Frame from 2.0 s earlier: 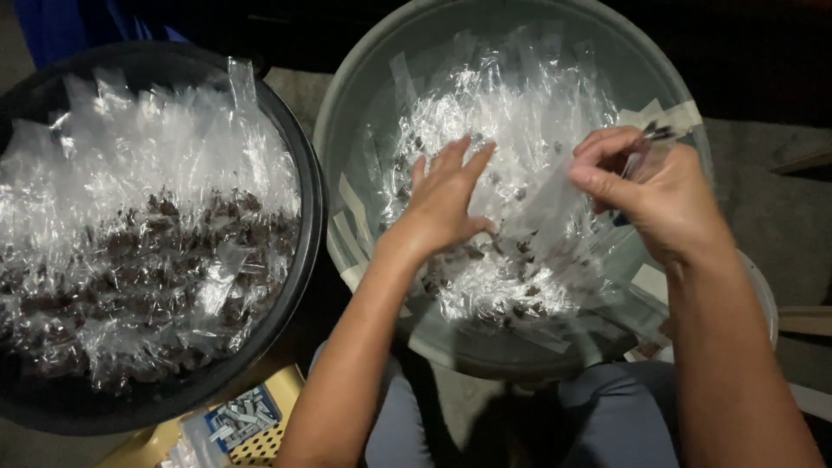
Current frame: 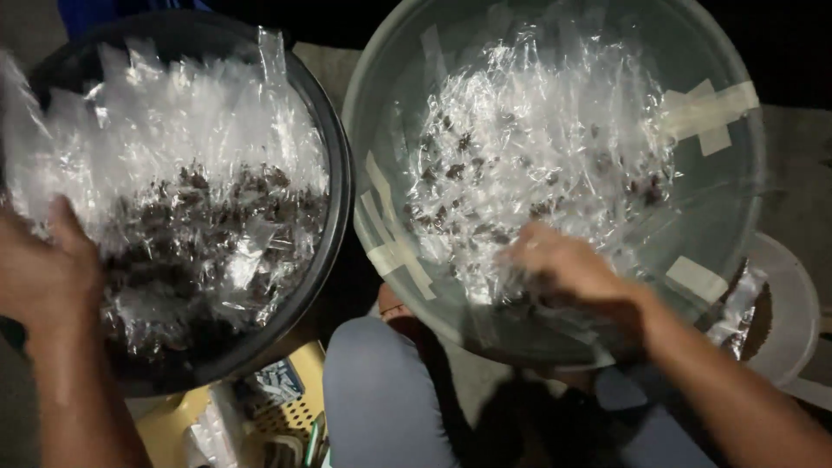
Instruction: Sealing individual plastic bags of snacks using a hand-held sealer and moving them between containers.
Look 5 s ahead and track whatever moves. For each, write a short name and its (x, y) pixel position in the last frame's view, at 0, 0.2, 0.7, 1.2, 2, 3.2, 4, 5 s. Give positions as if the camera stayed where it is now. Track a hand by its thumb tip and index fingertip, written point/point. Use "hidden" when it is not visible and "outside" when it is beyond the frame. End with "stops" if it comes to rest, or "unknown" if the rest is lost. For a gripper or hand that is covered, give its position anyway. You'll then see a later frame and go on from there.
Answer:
metal stapler with blue end: hidden hidden (783, 181) outside outside (718, 142) (674, 139) (653, 146)
bunch of clear snack bags: hidden hidden (670, 207) (743, 214) (729, 205) (611, 169) (570, 163) (559, 206)
large handful of clear snack bags: (585, 124) (585, 124) (585, 124) (636, 78) (596, 109) (523, 141) hidden hidden
right hand: (519, 266)/(507, 257) (481, 328)/(465, 321) (710, 159)/(715, 153) outside/(831, 240) (813, 133)/(820, 134) (653, 121)/(655, 121) (608, 122)/(609, 101) (588, 155)/(588, 132)

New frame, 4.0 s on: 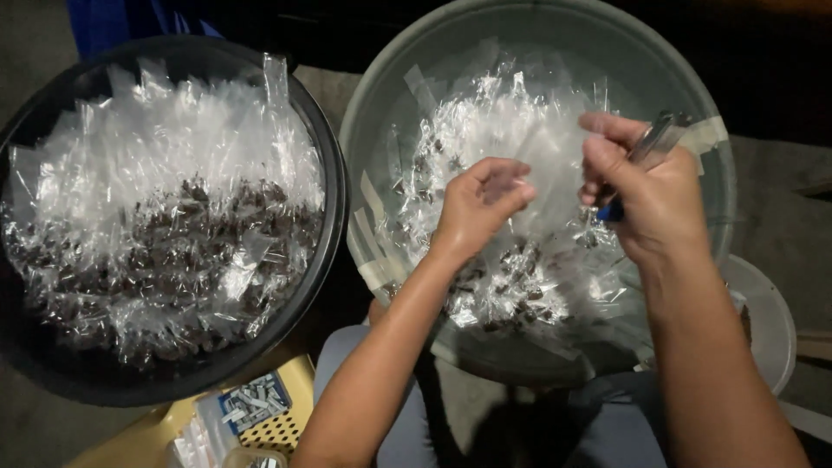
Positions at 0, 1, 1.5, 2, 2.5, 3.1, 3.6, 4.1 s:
metal stapler with blue end: (642, 162) (625, 168) (794, 149) (639, 173) (675, 154) (646, 155) (663, 183) (673, 200)
bunch of clear snack bags: (553, 182) (543, 221) (659, 142) (549, 221) (573, 185) (573, 221) (92, 139) (116, 183)
left hand: (532, 190)/(527, 171) (540, 196)/(555, 192) (493, 171)/(503, 173) (550, 184)/(568, 178) (565, 196)/(571, 229) (580, 238)/(573, 262) (141, 181)/(112, 179) (157, 202)/(112, 197)
right hand: (584, 146)/(586, 128) (568, 176)/(568, 155) (709, 122)/(738, 122) (571, 178)/(573, 153) (610, 136)/(623, 119) (648, 100)/(616, 152) unknown

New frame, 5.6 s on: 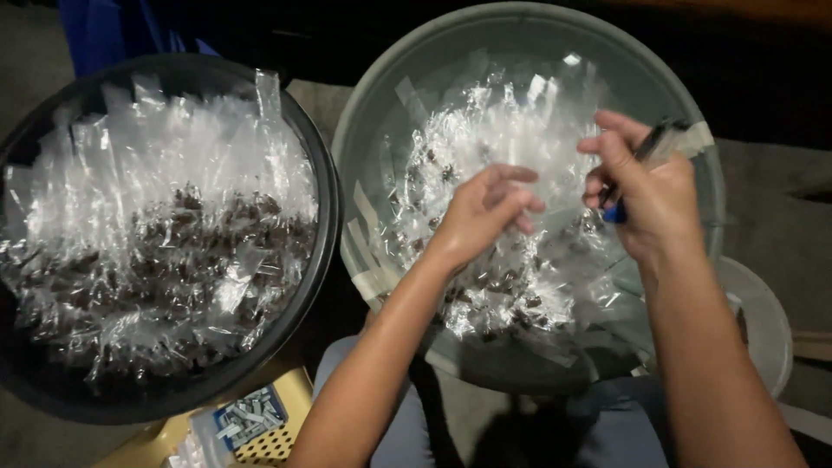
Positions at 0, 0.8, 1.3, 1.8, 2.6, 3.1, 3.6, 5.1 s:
metal stapler with blue end: (643, 162) (672, 161) (662, 163) (595, 191) (769, 163) (670, 167) (659, 175) (627, 170)
bunch of clear snack bags: (566, 182) (574, 197) (551, 189) (520, 237) (631, 162) (573, 213) (554, 221) (567, 218)
left hand: (530, 194)/(536, 178) (515, 185)/(531, 177) (480, 156)/(504, 154) (515, 200)/(535, 149) (465, 158)/(439, 161) (512, 157)/(517, 162) (544, 213)/(552, 210) (566, 227)/(560, 252)
right hand: (602, 135)/(599, 121) (619, 140)/(615, 132) (591, 163)/(605, 160) (531, 211)/(530, 192) (668, 145)/(693, 142) (601, 174)/(608, 148) (591, 181)/(592, 167) (630, 113)/(585, 168)

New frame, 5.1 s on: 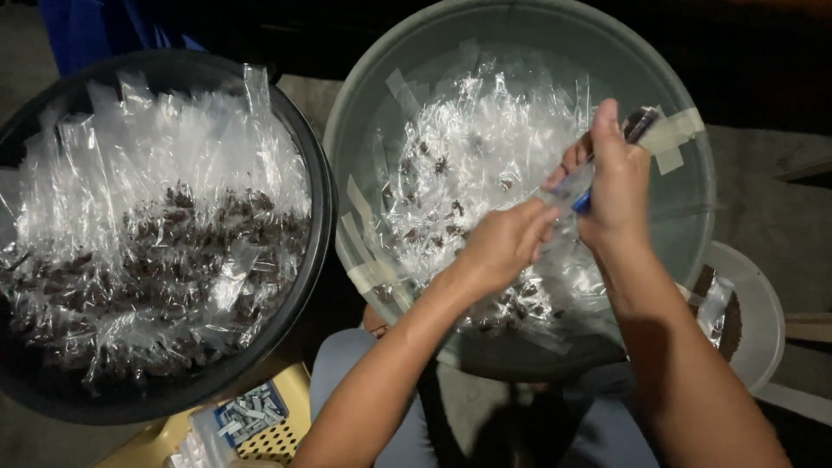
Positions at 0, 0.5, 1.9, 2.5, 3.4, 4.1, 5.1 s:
metal stapler with blue end: (614, 159) (703, 164) (661, 157) (650, 156) (795, 196) (799, 158) (643, 168)
bunch of clear snack bags: (556, 208) (326, 156) hidden hidden hidden hidden hidden
bunch of clear snack bags: hidden hidden (579, 184) (560, 191) (705, 140) (653, 176) (551, 227)
left hand: (555, 218)/(550, 243) (297, 229)/(315, 246) (476, 153)/(481, 156) (481, 155)/(504, 166) (525, 192)/(510, 158) (544, 197)/(510, 187) (545, 184)/(567, 210)
right hand: (615, 102)/(573, 158) (725, 113)/(714, 131) (616, 131)/(610, 143) (586, 146)/(591, 145) (778, 134)/(803, 127) (711, 129)/(733, 133) (575, 175)/(575, 158)

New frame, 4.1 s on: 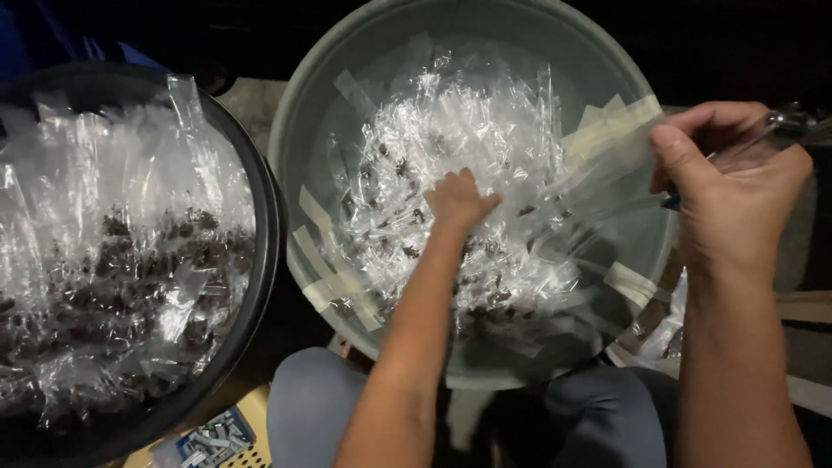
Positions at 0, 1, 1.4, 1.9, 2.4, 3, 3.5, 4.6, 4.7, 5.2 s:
metal stapler with blue end: (741, 153) (584, 170) (601, 165) (708, 165) (721, 155) (585, 173) (583, 172) (550, 158) (561, 154) (628, 157)
bunch of clear snack bags: (598, 175) (496, 235) (503, 229) (575, 224) (575, 176) (498, 233) (495, 230) (500, 220) (506, 224) (191, 128)
left hand: (505, 194)/(472, 185) (482, 192)/(513, 215) (491, 223)/(519, 227) (535, 280)/(539, 280) (461, 194)/(452, 202) (484, 210)/(472, 174) (478, 266)/(477, 177) (505, 228)/(505, 248) (508, 244)/(505, 263) (185, 213)/(209, 212)
right hand: (652, 124)/(675, 128) (516, 179)/(517, 160) (534, 178)/(525, 143) (633, 150)/(642, 149) (625, 147)/(641, 149) (521, 185)/(516, 147) (516, 190)/(523, 185) (533, 106)/(520, 156) (547, 99)/(536, 150) (637, 91)/(611, 127)

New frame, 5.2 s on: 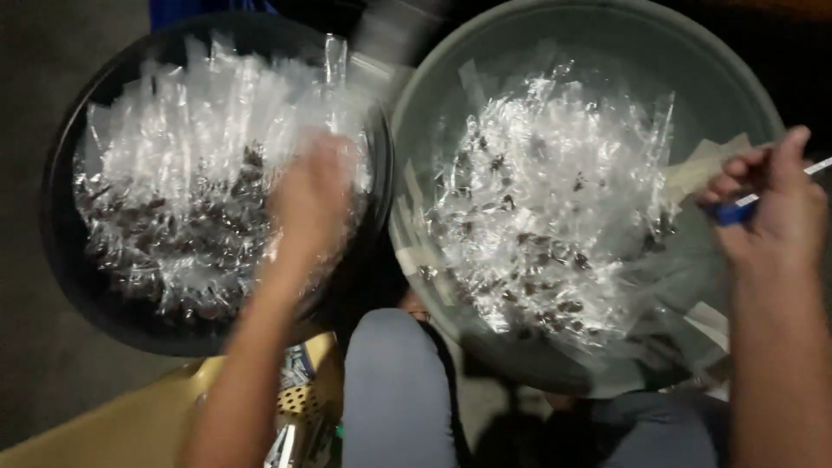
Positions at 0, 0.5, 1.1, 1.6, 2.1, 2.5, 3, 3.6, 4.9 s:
metal stapler with blue end: (770, 195) (752, 202) (821, 206) (767, 195) (726, 184) (681, 199) (786, 182) (794, 186) outside
bunch of clear snack bags: (364, 85) (307, 121) hidden hidden hidden hidden hidden hidden hidden
bunch of clear snack bags: hidden hidden hidden (565, 139) (598, 194) (571, 180) (645, 194) (642, 208) (704, 190)
left hand: (340, 157)/(351, 163) (355, 131)/(324, 92) (539, 143)/(527, 108) (582, 151)/(574, 152) (622, 194)/(613, 176) (613, 173)/(589, 169) (612, 202)/(618, 216) (606, 186)/(600, 204) (556, 221)/(568, 202)
right hand: (801, 130)/(757, 162) (761, 142)/(734, 172) (794, 157)/(774, 186) (717, 166)/(712, 178) (682, 148)/(682, 147) (620, 202)/(613, 178) (709, 171)/(712, 142) (716, 175)/(709, 140) (815, 170)/(829, 176)

